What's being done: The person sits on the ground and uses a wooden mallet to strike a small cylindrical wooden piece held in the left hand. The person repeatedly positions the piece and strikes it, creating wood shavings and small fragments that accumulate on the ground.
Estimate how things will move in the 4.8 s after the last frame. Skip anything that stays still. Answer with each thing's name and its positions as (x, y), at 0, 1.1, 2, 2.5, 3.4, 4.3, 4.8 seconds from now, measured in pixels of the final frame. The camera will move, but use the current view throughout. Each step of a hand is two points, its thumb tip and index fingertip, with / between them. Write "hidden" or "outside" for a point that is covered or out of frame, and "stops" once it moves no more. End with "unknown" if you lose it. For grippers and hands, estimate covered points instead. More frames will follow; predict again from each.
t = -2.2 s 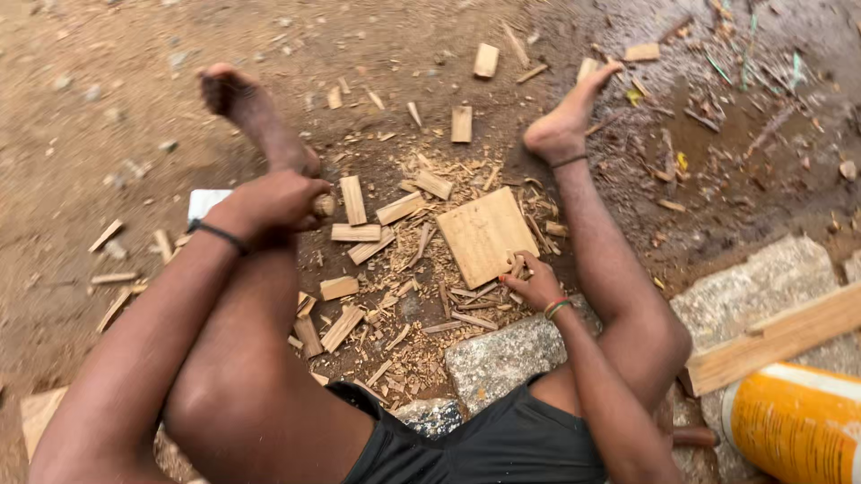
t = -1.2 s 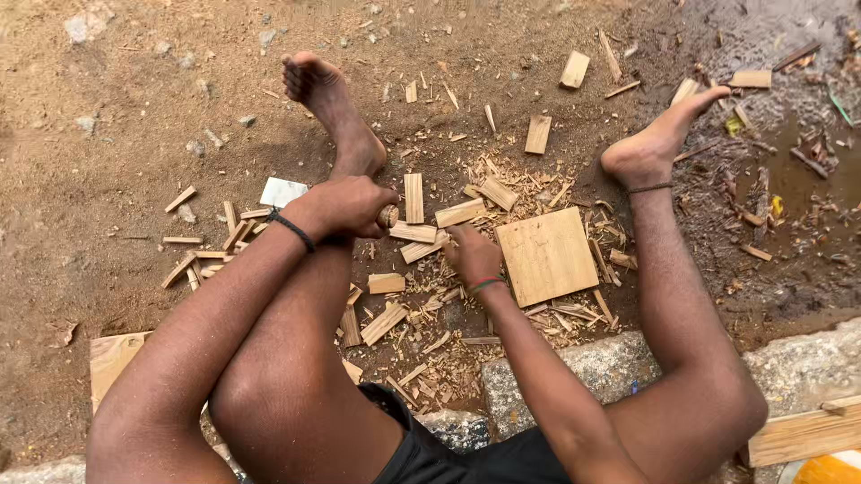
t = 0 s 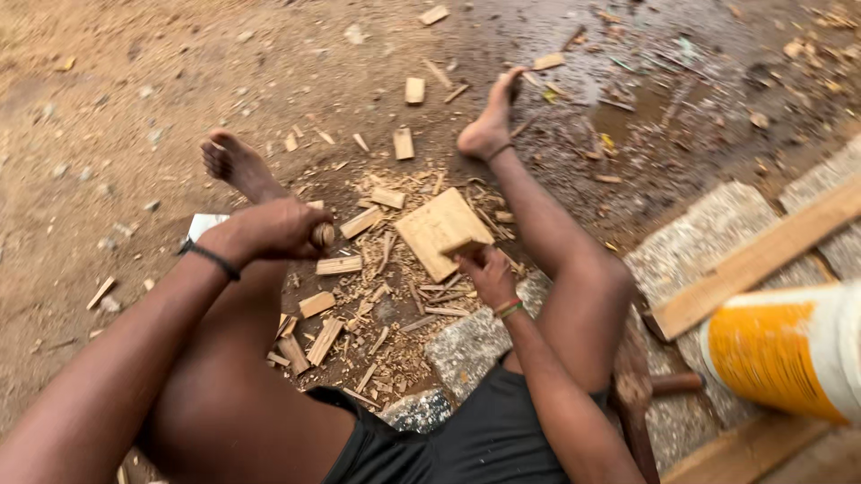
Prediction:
wide chisel with round wooden handle: (323, 235) (320, 247) (303, 237) (358, 183) (457, 206) (437, 204) (453, 201)
large wooden mallet: (631, 376) (631, 376) (631, 376) (631, 376) (633, 391) (762, 358) (760, 256)
small rectangular wood block: (464, 249) (439, 238) (439, 243) (448, 228) hidden hidden hidden
left hand: (327, 253)/(331, 232) (331, 270)/(324, 246) (315, 256)/(298, 238) (384, 205)/(369, 186) (483, 209)/(473, 203) (463, 205)/(454, 203) (480, 211)/(468, 206)
right hand: (459, 257)/(463, 254) (449, 247)/(438, 237) (444, 250)/(433, 239) (578, 265)/(580, 259) (609, 428)/(657, 421) (701, 365)/(720, 360) (703, 254)/(776, 247)

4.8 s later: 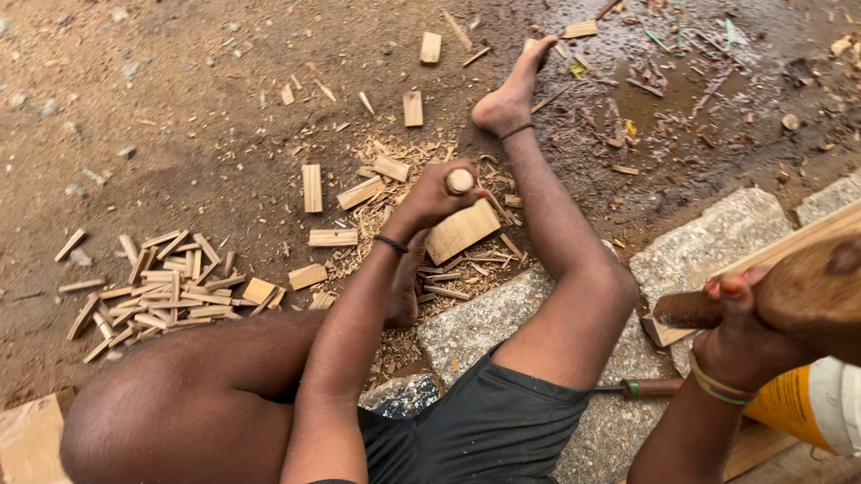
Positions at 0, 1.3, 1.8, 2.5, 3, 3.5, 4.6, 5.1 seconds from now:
wide chisel with round wooden handle: (460, 181) hidden (462, 204) (457, 197) (447, 190) hidden (444, 198) (441, 198)
large wooden mallet: (800, 293) (505, 210) (655, 208) (637, 204) (717, 176) (486, 211) (572, 210) (573, 206)
left hand: (489, 196)/(475, 189) (466, 230)/(464, 196) (489, 218)/(475, 210) (482, 205)/(468, 199) (473, 200)/(458, 192) (459, 224)/(452, 191) (471, 213)/(457, 205) (470, 212)/(456, 204)
right hand: (732, 277)/(814, 279) (530, 261)/(571, 214) (578, 274)/(627, 251) (563, 272)/(628, 240) (597, 243)/(674, 216) (521, 258)/(559, 205) (551, 277)/(613, 236) (549, 277)/(614, 237)

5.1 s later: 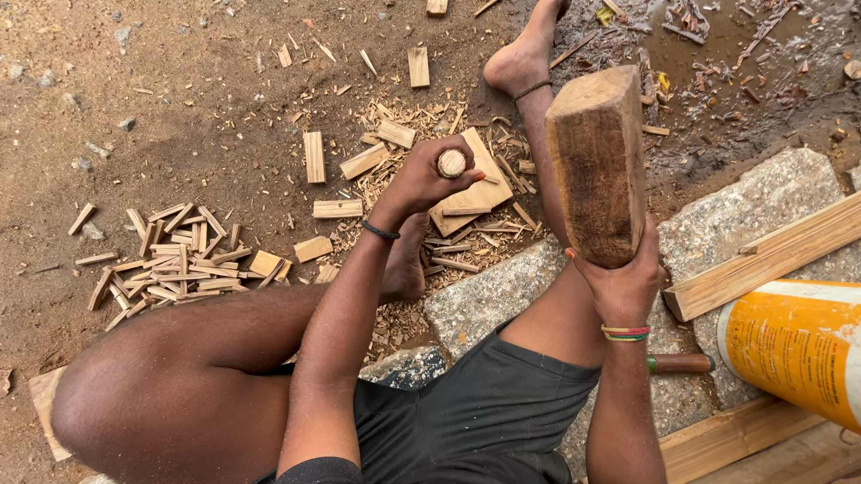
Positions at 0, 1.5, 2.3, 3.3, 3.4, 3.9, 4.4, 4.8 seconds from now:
wide chisel with round wooden handle: (451, 163) hidden hidden (446, 128) (451, 127) (294, 82) (80, 107) (242, 134)
large wooden mallet: (597, 172) (487, 157) (487, 171) (677, 343) (652, 338) (629, 357) stops
bunch of split wood sticks: hidden hidden hidden (461, 201) (461, 201) (461, 201) (452, 185) (476, 115)
left hand: (482, 179)/(467, 170) (460, 191)/(456, 161) (453, 182)/(456, 154) (485, 144)/(466, 132) (492, 144)/(474, 133) (421, 83)/(405, 87) (213, 109)/(212, 94) (242, 147)/(240, 134)
right hand: (566, 250)/(643, 207) (534, 206)/(591, 149) (539, 222)/(580, 161) (623, 365)/(656, 356) (614, 376)/(652, 367) (637, 360)/(660, 355) (461, 189)/(466, 169) (496, 138)/(492, 134)

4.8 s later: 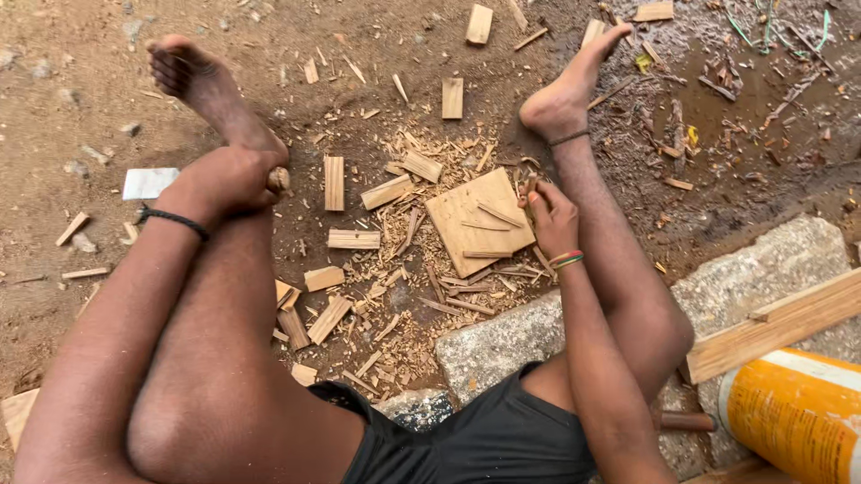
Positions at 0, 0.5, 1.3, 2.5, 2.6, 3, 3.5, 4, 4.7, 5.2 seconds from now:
wide chisel with round wooden handle: (277, 179) (274, 202) (275, 191) (269, 182) (271, 183) (279, 196) (271, 196) (276, 194) (285, 196) (388, 279)
small rectangular wood block: (354, 239) (354, 239) (354, 239) (354, 239) (354, 239) (354, 239) (354, 239) (398, 239) (495, 301) (542, 292)
bunch of split wood sticks: (529, 192) (521, 218) (482, 269) (472, 273) (459, 281) hidden hidden hidden hidden hidden
left hand: (276, 192)/(274, 178) (274, 210)/(273, 188) (281, 208)/(276, 190) (280, 202)/(280, 177) (280, 204)/(280, 182) (286, 213)/(281, 189) (281, 214)/(267, 199) (281, 211)/(268, 202) (287, 216)/(294, 193) (391, 314)/(393, 278)
right hand: (529, 197)/(525, 192) (505, 216)/(511, 203) (489, 275)/(494, 258) (479, 248)/(465, 251) (464, 256)/(452, 261) (337, 304)/(342, 275) (390, 229)/(397, 222) (402, 247)/(403, 231) (488, 305)/(486, 287) (535, 275)/(534, 261)

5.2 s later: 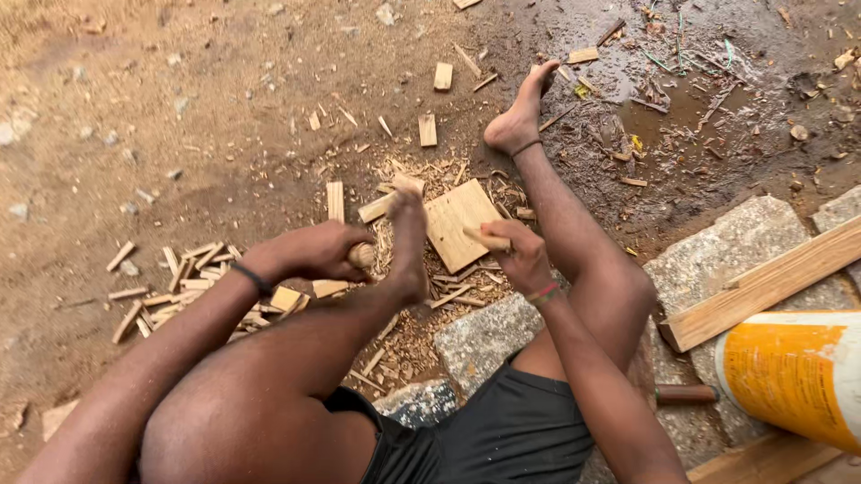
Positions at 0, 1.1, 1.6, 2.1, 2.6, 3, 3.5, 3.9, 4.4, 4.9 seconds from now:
wide chisel with round wooden handle: (362, 254) (327, 227) (301, 149) (508, 146) (470, 190) (483, 203) (469, 196) (463, 211) (449, 208) (471, 206)
large wooden mallet: (643, 370) (643, 370) (643, 370) (624, 372) (625, 383) (630, 375) (772, 336) (520, 207) (612, 211) (730, 247)
small rectangular wood block: (487, 239) (448, 229) (448, 216) hidden hidden hidden hidden hidden hidden hidden
left hand: (367, 282)/(367, 256) (342, 247)/(333, 230) (321, 171)/(305, 143) (534, 163)/(519, 147) (496, 192)/(483, 187) (505, 206)/(496, 197) (493, 205)/(477, 199) (488, 219)/(473, 213) (477, 218)/(462, 219) (497, 212)/(486, 204)
right hand: (489, 242)/(486, 229) (458, 239)/(448, 224) (568, 255)/(566, 249) (622, 397)/(645, 395) (595, 418)/(630, 419) (596, 416)/(623, 414) (723, 332)/(741, 333) (574, 283)/(592, 260) (574, 284)/(622, 260) (634, 285)/(672, 279)

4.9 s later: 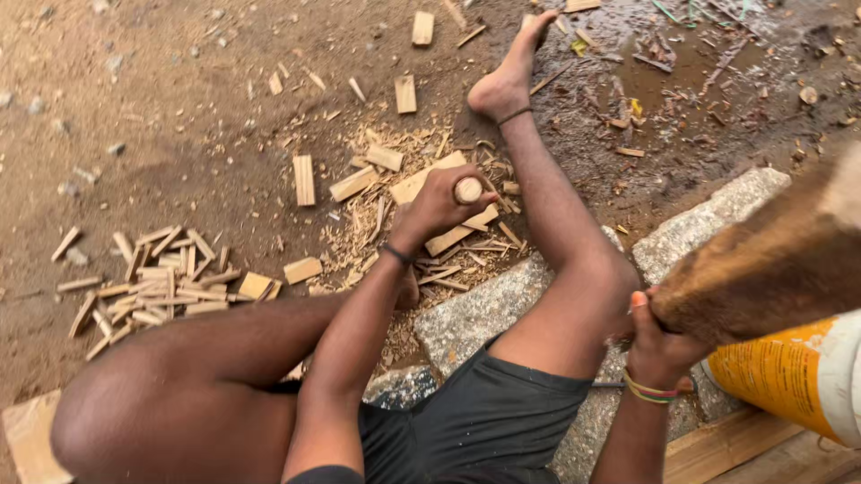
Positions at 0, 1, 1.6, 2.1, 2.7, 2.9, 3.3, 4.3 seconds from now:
wide chisel with round wooden handle: (468, 190) (472, 188) hidden hidden (448, 180) (469, 189) (462, 196) (439, 184)
large wooden mallet: (760, 262) (731, 236) (510, 166) (502, 188) (583, 202) (573, 203) (577, 193) (490, 160)
left hand: (496, 198)/(485, 188) (495, 195)/(481, 186) (480, 197)/(476, 177) (472, 203)/(464, 188) (478, 189)/(462, 181) (488, 197)/(478, 185) (480, 209)/(473, 197) (463, 201)/(449, 154)
right hand: (642, 290)/(685, 287) (609, 279)/(637, 277) (547, 227)/(597, 159) (574, 242)/(577, 174) (562, 272)/(628, 228) (557, 270)/(624, 226) (558, 265)/(633, 223) (520, 234)/(588, 175)

